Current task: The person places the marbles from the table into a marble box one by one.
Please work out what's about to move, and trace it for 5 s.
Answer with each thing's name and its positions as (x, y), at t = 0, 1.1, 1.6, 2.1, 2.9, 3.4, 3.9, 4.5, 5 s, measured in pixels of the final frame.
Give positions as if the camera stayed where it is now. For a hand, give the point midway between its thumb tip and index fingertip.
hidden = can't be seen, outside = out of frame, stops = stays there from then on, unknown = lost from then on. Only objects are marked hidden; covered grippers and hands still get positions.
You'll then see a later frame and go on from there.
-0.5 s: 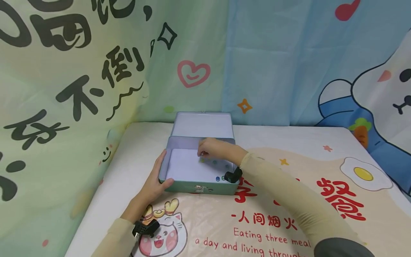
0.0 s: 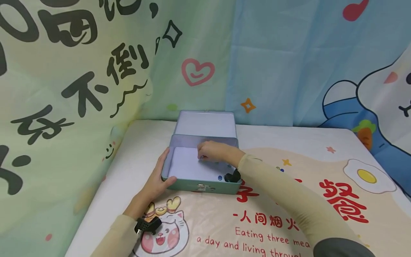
right hand: (205, 159) (204, 161) (209, 155) (223, 152) (260, 143) (278, 143) (286, 153) (287, 166) (286, 169)

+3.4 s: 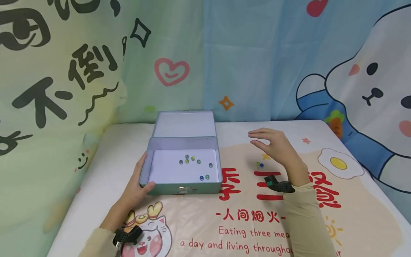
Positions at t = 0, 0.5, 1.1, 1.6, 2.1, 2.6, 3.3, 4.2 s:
dark blue glass marble: (262, 165) (262, 165) (262, 165) (262, 165) (261, 165) (261, 165) (260, 159) (260, 155)
right hand: (254, 139) (264, 148) (265, 161) (265, 163) (264, 164) (265, 163) (264, 158) (264, 156)

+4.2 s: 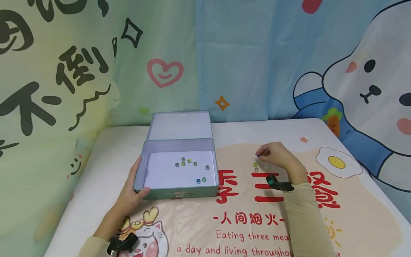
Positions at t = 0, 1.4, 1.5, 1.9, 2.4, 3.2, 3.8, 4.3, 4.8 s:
dark blue glass marble: (258, 156) (246, 151) (246, 151) (242, 151) (237, 152) (233, 153) (228, 155) (224, 156) (221, 159)
right hand: (261, 156) (250, 150) (249, 150) (245, 151) (241, 151) (236, 153) (232, 154) (228, 156) (225, 159)

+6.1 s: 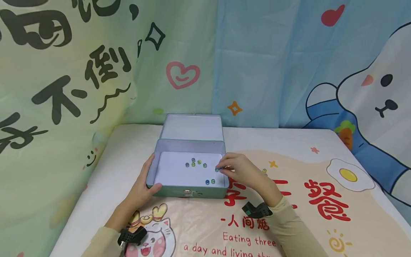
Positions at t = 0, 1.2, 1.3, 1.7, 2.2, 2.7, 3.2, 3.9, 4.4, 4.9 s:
dark blue glass marble: (220, 169) (213, 173) (212, 172) (207, 169) (204, 165) (201, 162) (197, 161) (194, 159) stops
right hand: (223, 170) (217, 175) (215, 174) (211, 171) (208, 168) (205, 165) (201, 163) stops

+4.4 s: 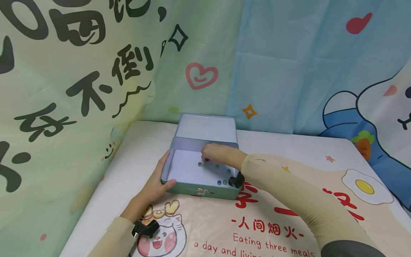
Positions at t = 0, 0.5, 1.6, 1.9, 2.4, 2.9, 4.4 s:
right hand: (211, 161) (211, 162) (211, 163) (213, 159) (218, 155) (223, 153) (264, 146)

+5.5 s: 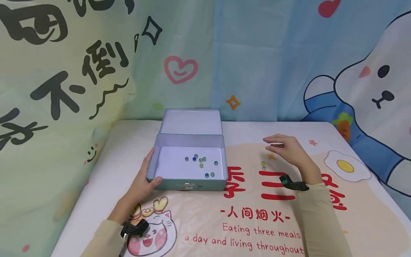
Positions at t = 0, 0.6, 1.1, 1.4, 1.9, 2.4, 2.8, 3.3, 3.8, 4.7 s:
yellow-green glass marble: (263, 163) (263, 163) (263, 163) (263, 163) (262, 163) (261, 162) (260, 163) (260, 163) (260, 162) (256, 153)
right hand: (268, 144) (266, 158) (265, 161) (265, 162) (263, 161) (262, 161) (261, 161) (262, 161) (261, 160) (259, 153)

